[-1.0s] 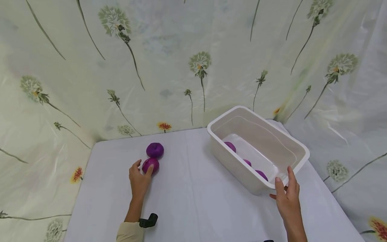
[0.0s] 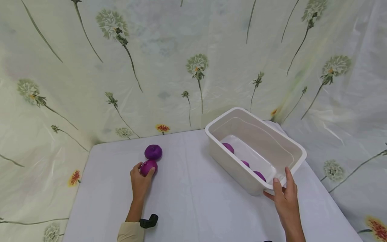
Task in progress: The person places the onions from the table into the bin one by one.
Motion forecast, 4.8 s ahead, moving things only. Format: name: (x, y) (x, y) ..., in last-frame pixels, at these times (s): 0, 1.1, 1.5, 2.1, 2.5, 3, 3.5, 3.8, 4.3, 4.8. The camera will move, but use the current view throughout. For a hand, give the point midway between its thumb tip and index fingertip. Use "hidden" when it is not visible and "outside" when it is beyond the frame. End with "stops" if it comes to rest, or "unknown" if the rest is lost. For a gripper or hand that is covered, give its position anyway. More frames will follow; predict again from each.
glossy magenta onion: (149, 168) (150, 171) (157, 160) (175, 146) (191, 139) (207, 134) (223, 134) (231, 139) (235, 140) (235, 154)
left hand: (157, 164) (158, 167) (166, 157) (184, 143) (199, 137) (216, 132) (231, 132) (238, 136) (242, 138) (239, 139)

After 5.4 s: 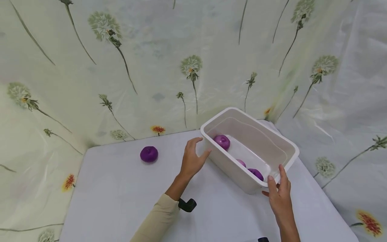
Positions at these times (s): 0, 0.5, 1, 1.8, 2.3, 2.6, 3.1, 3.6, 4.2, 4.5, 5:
dark purple onion: (149, 154) (149, 154) (149, 154) (149, 154) (149, 154) (150, 154) (151, 155) (155, 151) (172, 139) (184, 135) (208, 132)
left hand: (213, 143) (177, 152) (160, 154) (156, 152) (157, 152) (158, 151) (159, 151) (165, 148) (181, 137) (191, 133) (213, 130)

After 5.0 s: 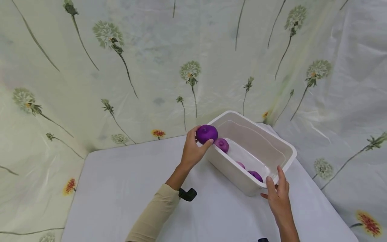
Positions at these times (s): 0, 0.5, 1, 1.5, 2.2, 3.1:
dark purple onion: (207, 134) (226, 139) (230, 141) (244, 157) stops
left hand: (212, 133) (232, 136) (236, 137) (233, 138) (221, 143) (189, 155)

